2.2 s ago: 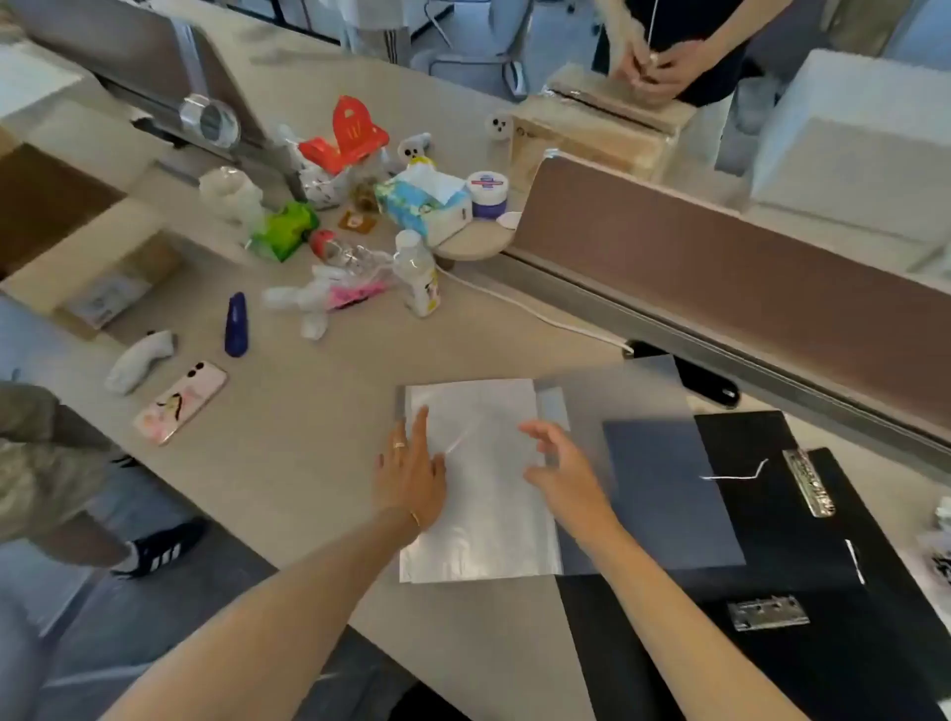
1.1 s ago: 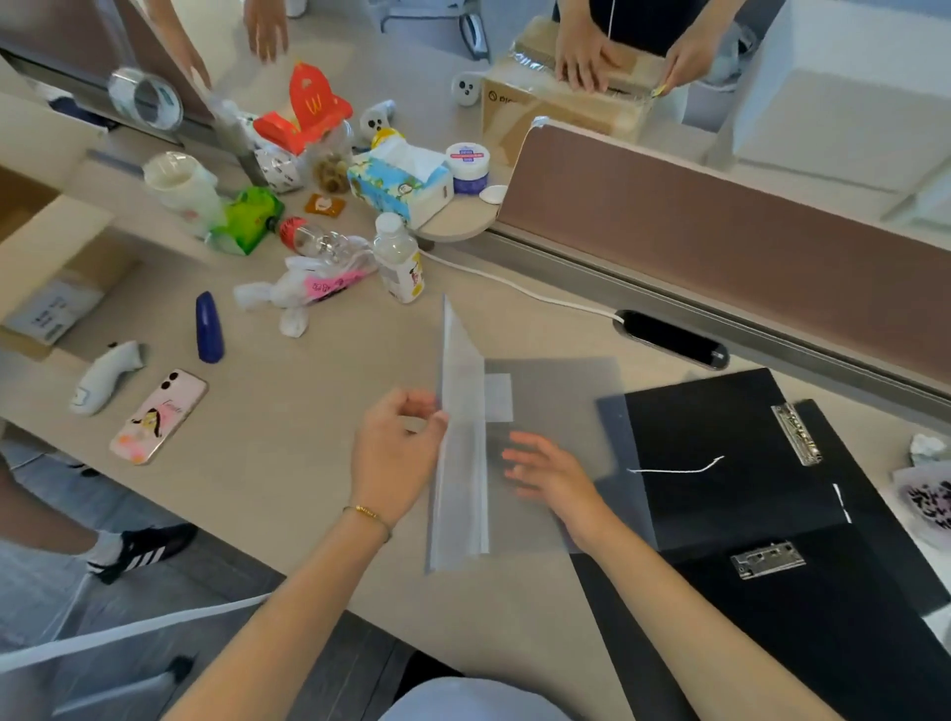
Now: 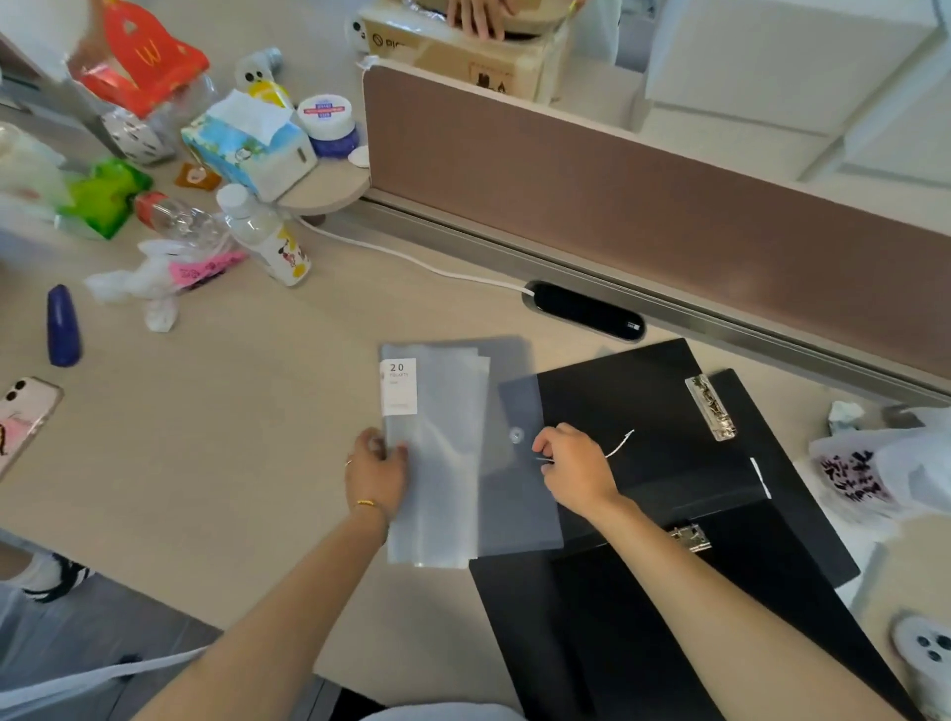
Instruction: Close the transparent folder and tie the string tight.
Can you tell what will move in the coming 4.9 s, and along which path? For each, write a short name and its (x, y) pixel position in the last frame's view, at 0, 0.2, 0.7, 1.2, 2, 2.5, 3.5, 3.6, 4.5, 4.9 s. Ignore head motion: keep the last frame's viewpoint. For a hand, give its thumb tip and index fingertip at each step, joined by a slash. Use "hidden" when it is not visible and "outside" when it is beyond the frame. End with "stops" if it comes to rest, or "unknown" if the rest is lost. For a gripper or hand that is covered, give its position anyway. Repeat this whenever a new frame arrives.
translucent grey folder with string tie: (464, 450) (466, 454) (404, 437) (355, 427) stops
left hand: (403, 446)/(384, 437) (417, 451)/(401, 446) (335, 420)/(339, 400) (275, 429)/(269, 394) (362, 498)/(369, 398) (362, 501)/(359, 396) stops
right hand: (552, 469)/(537, 454) (556, 469)/(537, 451) (530, 480)/(515, 461) (468, 450)/(480, 466) (430, 407)/(423, 416) (396, 450)/(399, 450) (403, 441)/(399, 457) (419, 452)/(414, 470) (412, 444)/(415, 447) (422, 402)/(426, 409)

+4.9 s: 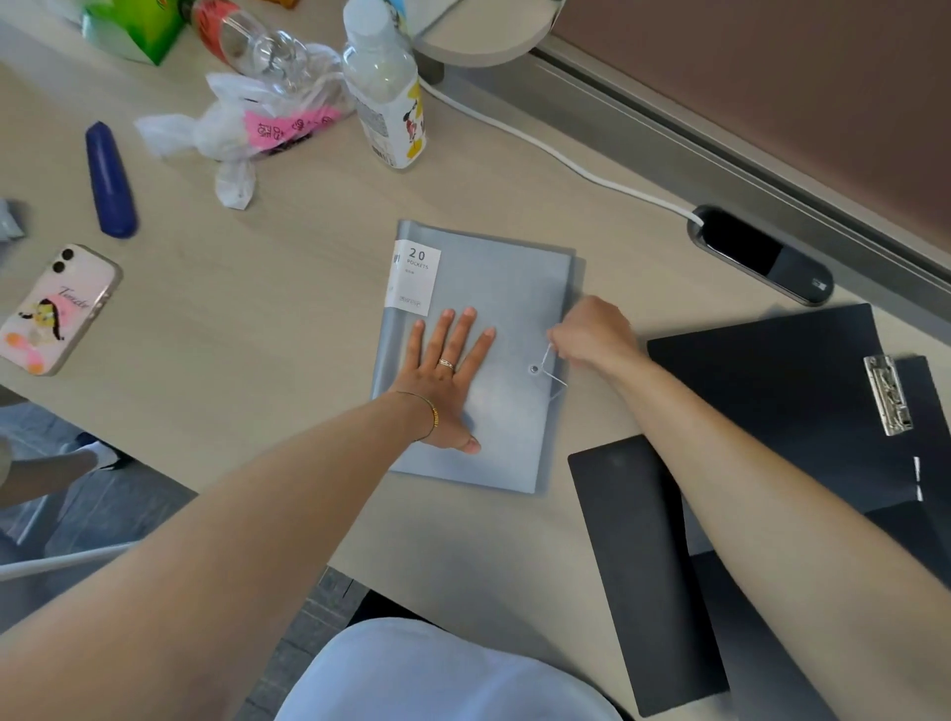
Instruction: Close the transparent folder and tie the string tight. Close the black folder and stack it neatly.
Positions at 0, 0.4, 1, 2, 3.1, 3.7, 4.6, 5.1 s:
translucent grey folder with string tie: (475, 357) (480, 356) (476, 357) (476, 355) (476, 359) (445, 358) (369, 300) (368, 303)
black clip folder: (817, 505) (817, 505) (817, 505) (817, 505) (817, 505) (817, 505) (817, 505) (797, 509)
left hand: (476, 444)/(483, 326) (478, 442)/(483, 326) (477, 444)/(484, 327) (477, 443)/(483, 327) (482, 446)/(483, 327) (433, 387)/(376, 326) (489, 355)/(468, 296) (688, 379)/(676, 326)
right hand: (560, 346)/(559, 354) (520, 379)/(523, 377) (530, 348)/(535, 340) (562, 377)/(563, 381) (546, 396)/(567, 387) (514, 416)/(514, 373) (544, 428)/(540, 361) (777, 557)/(793, 506)

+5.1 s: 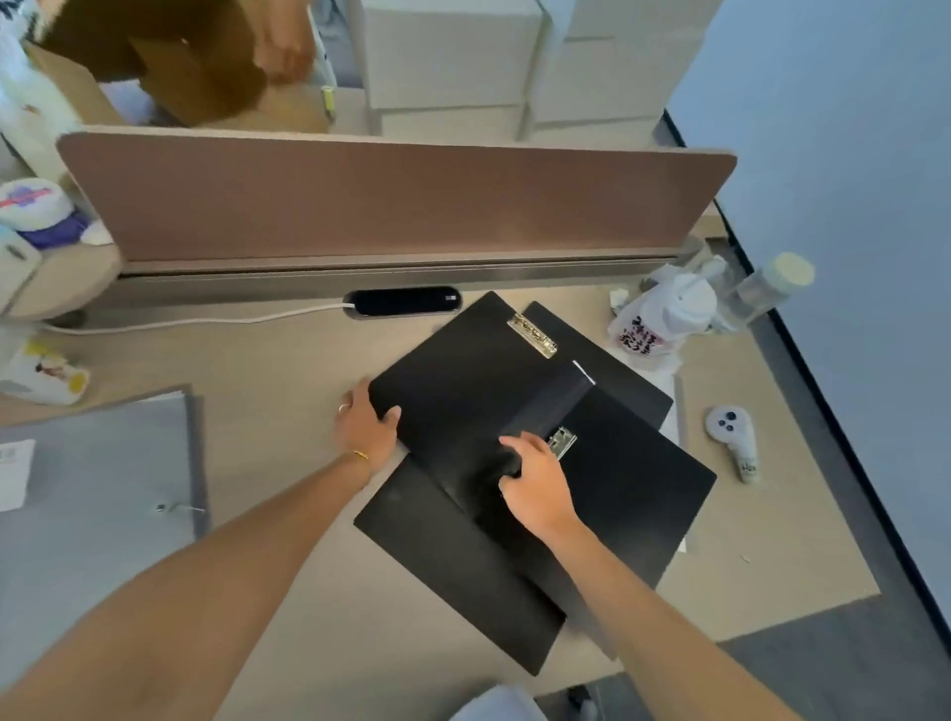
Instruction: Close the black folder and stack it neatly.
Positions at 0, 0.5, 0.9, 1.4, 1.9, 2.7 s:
black clip folder: (528, 439) (517, 438) (530, 452) (611, 482) (613, 466) (595, 468)
left hand: (393, 408)/(367, 380) (369, 452)/(365, 423) (388, 461)/(407, 465) (596, 496)/(592, 454) (578, 478)/(559, 446) (584, 464)/(566, 441)
right hand: (508, 481)/(500, 441) (529, 474)/(517, 435) (546, 500)/(522, 454) (599, 402)/(590, 457) (700, 466)/(700, 430) (664, 496)/(661, 465)

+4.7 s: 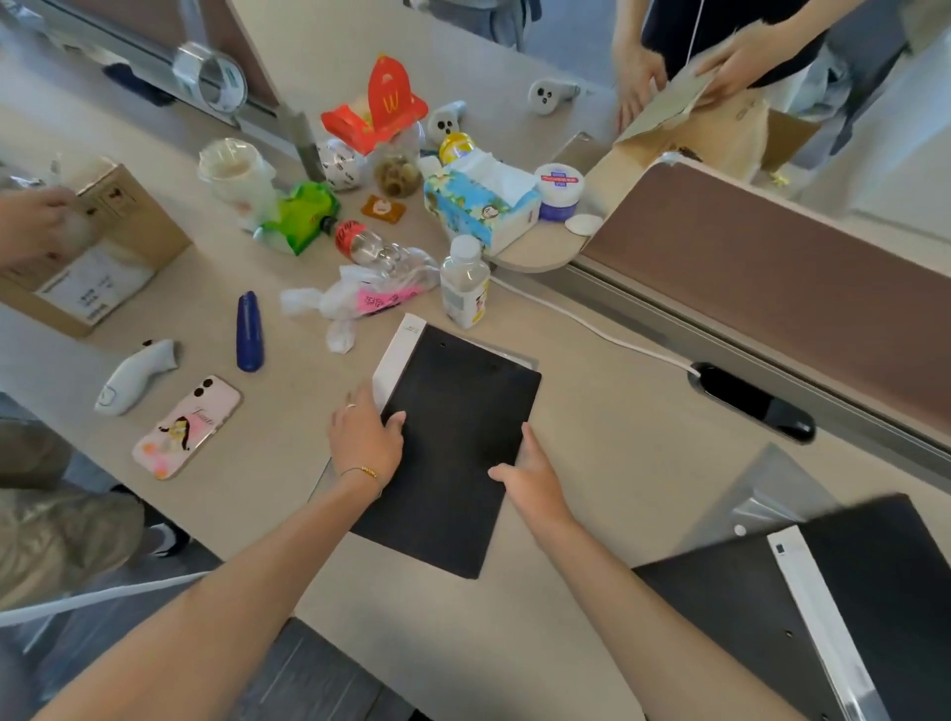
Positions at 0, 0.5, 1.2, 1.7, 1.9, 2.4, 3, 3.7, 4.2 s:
black clip folder: (438, 443) (409, 423) stops
black clip folder: (802, 624) (802, 624) (798, 668) (810, 672) (826, 660) (905, 622) (928, 535) (867, 500) (770, 486)
left hand: (398, 413)/(375, 387) (578, 490)/(575, 438) (789, 579)/(790, 536) (809, 570)/(811, 529) (813, 553)/(817, 513) (922, 644)/outside (897, 556)/(862, 549) (694, 529)/(641, 503) (650, 471)/(665, 455)
right hand: (488, 473)/(518, 425) (649, 541)/(665, 484) outside outside outside outside outside (946, 618)/outside outside

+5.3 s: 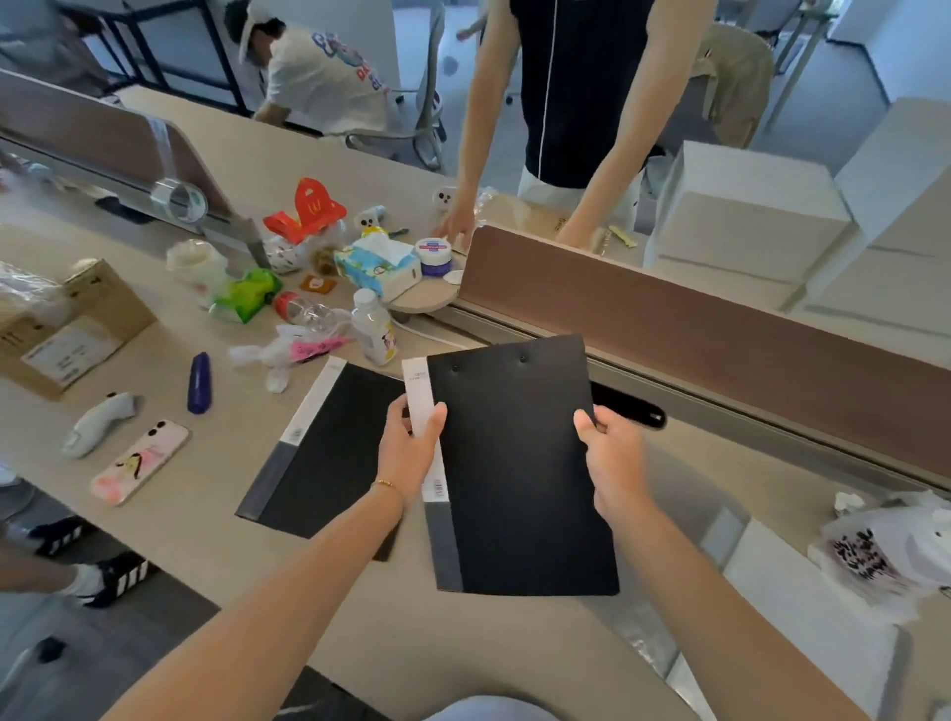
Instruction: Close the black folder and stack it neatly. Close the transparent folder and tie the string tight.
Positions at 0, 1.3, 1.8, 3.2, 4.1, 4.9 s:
black clip folder: (513, 468) (365, 456) (356, 449) stops
translucent grey folder with string tie: (721, 580) (721, 580) (721, 580) (657, 570) (631, 574) (614, 571)
left hand: (444, 406)/(413, 392) (333, 410)/(314, 377) (404, 408)/(400, 373) (546, 493)/(545, 497) (630, 520)/(643, 519) (644, 596)/(641, 548)
right hand: (579, 416)/(561, 412) (393, 437)/(427, 421) (459, 436)/(482, 400) (650, 599)/(649, 554) (711, 527)/(681, 515) (738, 681)/(733, 670)

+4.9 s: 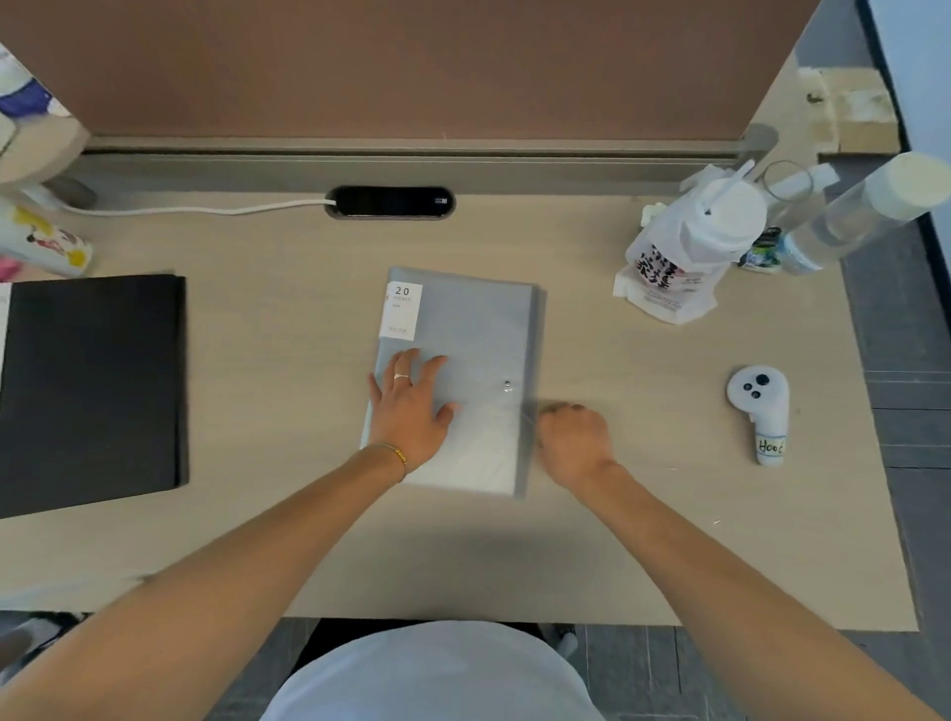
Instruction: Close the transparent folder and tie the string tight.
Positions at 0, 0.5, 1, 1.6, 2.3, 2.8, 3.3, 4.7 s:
left hand: (449, 402)/(437, 357) (451, 453)/(429, 368) (453, 459)/(458, 380) (462, 418)/(457, 329) (448, 439)/(473, 340) (449, 440)/(457, 334) stops
right hand: (552, 435)/(551, 427) (568, 400)/(560, 409) (565, 381)/(558, 381) (569, 388)/(562, 393) (540, 338)/(531, 346) (500, 393)/(498, 392) (545, 361)/(541, 372) (550, 385)/(552, 395)

